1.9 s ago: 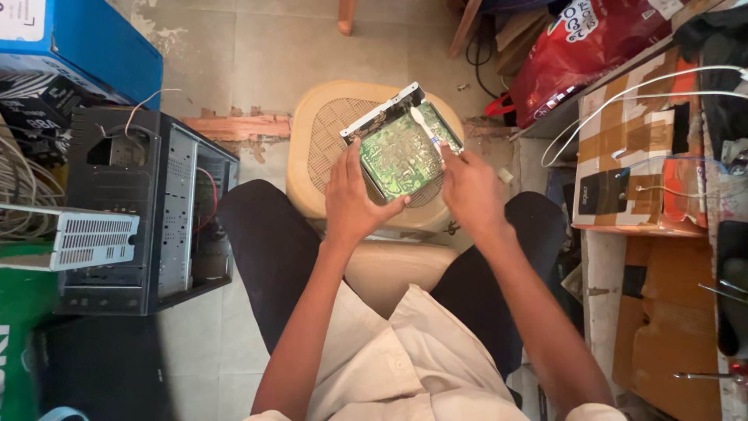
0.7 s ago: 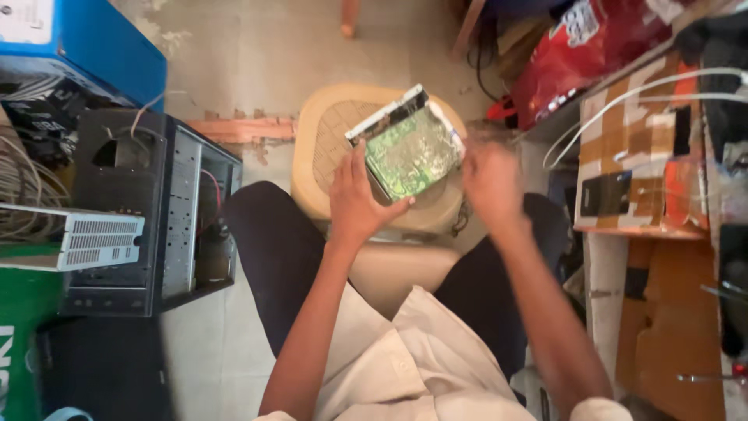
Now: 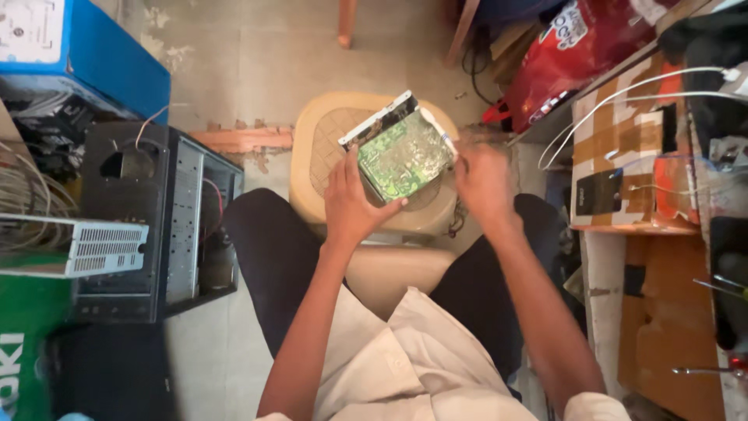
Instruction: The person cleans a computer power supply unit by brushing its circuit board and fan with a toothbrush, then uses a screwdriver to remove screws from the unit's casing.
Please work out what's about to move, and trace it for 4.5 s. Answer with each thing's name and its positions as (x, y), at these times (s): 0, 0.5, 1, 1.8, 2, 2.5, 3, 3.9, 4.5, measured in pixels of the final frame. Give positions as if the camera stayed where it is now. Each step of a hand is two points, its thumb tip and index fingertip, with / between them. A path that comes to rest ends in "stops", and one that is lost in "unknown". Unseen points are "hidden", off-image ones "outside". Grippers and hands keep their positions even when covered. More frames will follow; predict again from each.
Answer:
white and blue toothbrush: (445, 139) (408, 169) (417, 181) (449, 142) (391, 175) (424, 147) (413, 197) (468, 155) (412, 190)
right hand: (446, 176)/(445, 177) (432, 190)/(427, 178) (435, 205)/(434, 197) (445, 178)/(449, 182) (415, 195)/(417, 192) (430, 173)/(429, 169) (445, 211)/(443, 204) (474, 194)/(470, 184) (441, 204)/(429, 181)

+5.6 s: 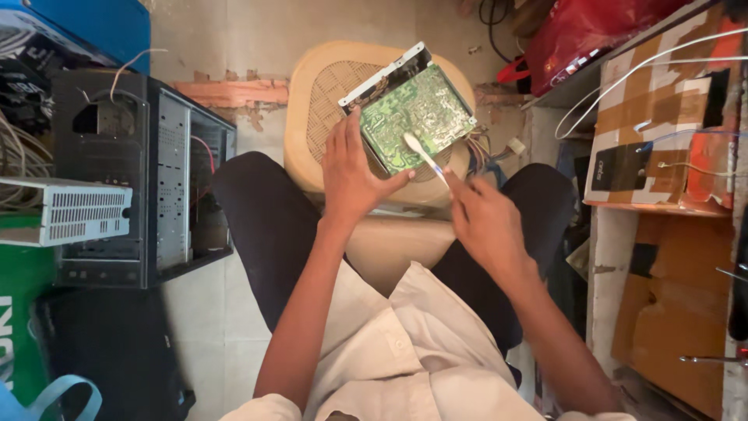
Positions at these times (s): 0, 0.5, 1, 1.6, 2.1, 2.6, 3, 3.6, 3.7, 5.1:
white and blue toothbrush: (438, 171) (406, 163) (461, 148) (448, 169) (454, 140) (451, 133) (454, 114) (427, 128) (402, 188) (442, 140)
right hand: (457, 201)/(446, 173) (436, 180)/(423, 155) (489, 173)/(477, 154) (481, 192)/(462, 170) (464, 190)/(460, 156) (469, 163)/(464, 155) (451, 155)/(453, 156) (435, 159)/(429, 141) (435, 200)/(422, 177) (461, 151)/(448, 135)

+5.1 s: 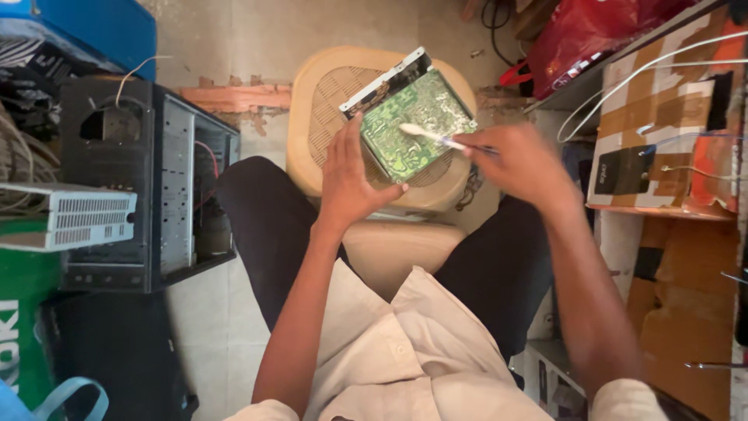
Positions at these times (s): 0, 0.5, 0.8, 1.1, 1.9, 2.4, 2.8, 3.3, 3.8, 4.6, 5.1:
white and blue toothbrush: (444, 140) (446, 178) (419, 154) (448, 178) (455, 137) (449, 135) (445, 185) (455, 213) (489, 139) (453, 110) (452, 94)
right hand: (463, 152)/(450, 136) (461, 206)/(458, 178) (442, 191)/(435, 159) (461, 209)/(457, 181) (475, 145)/(470, 131) (478, 143)/(474, 135) (466, 193)/(462, 190) (465, 228)/(471, 229) (502, 171)/(500, 166) (473, 142)/(472, 137) (465, 128)/(472, 128)

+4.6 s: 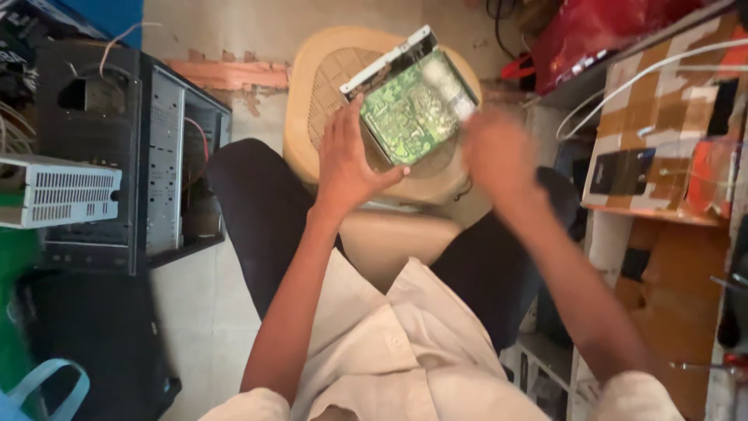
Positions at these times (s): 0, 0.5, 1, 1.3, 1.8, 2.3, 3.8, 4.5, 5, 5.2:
white and blue toothbrush: (457, 101) (457, 84) (435, 70) (438, 63) (457, 59) (452, 68) (390, 129) (438, 186) (489, 149) (431, 208)
right hand: (476, 136)/(475, 129) (469, 120)/(475, 120) (453, 90)/(463, 102) (447, 88)/(460, 104) (455, 86)/(471, 101) (462, 87)/(475, 97) (407, 148)/(423, 157) (457, 199)/(467, 205) (485, 169)/(490, 177) (445, 220)/(451, 221)

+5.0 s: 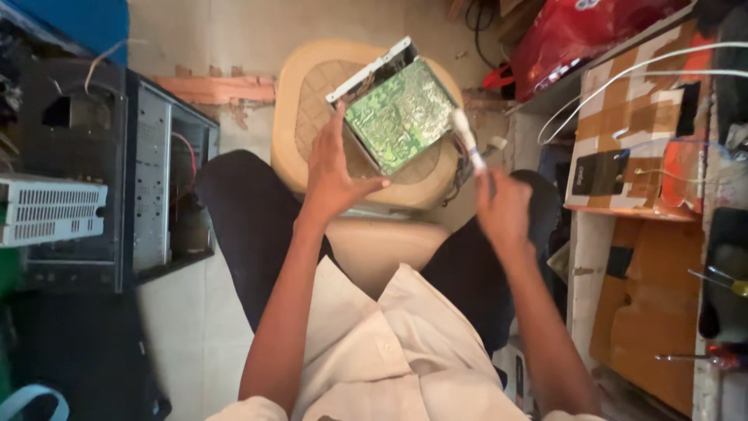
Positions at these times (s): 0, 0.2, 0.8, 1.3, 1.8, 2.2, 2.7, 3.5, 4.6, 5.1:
white and blue toothbrush: (473, 153) (420, 212) (414, 209) (425, 206) (450, 153) (469, 111) (480, 126) (408, 151) (440, 179) (420, 154)
right hand: (470, 172)/(476, 180) (434, 224)/(440, 224) (430, 228)/(437, 228) (442, 219)/(445, 221) (482, 162)/(480, 162) (480, 130)/(486, 140) (495, 141)/(506, 158) (433, 158)/(445, 166) (459, 190)/(472, 200) (444, 161)/(455, 170)

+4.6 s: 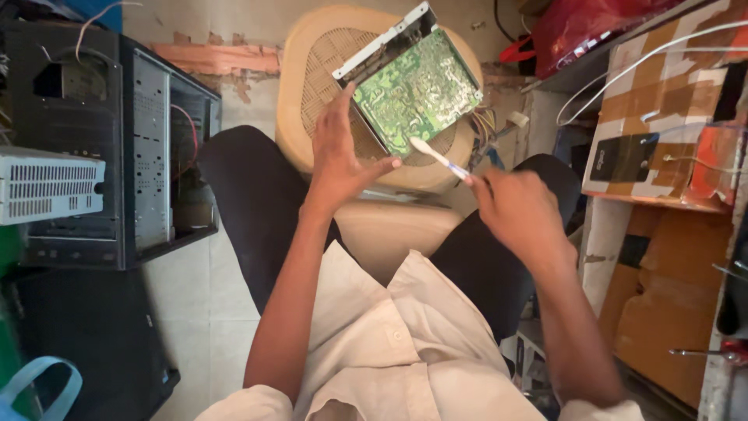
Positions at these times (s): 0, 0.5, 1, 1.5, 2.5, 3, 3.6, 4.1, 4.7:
white and blue toothbrush: (451, 166) (431, 139) (455, 97) (384, 147) (452, 140) (455, 140) (446, 147) (433, 185) (445, 134)
right hand: (471, 179)/(485, 189) (457, 148)/(468, 157) (459, 122)/(470, 139) (419, 147)/(425, 152) (469, 156)/(474, 169) (468, 157)/(472, 173) (457, 166)/(467, 174) (460, 191)/(460, 195) (484, 139)/(487, 149)

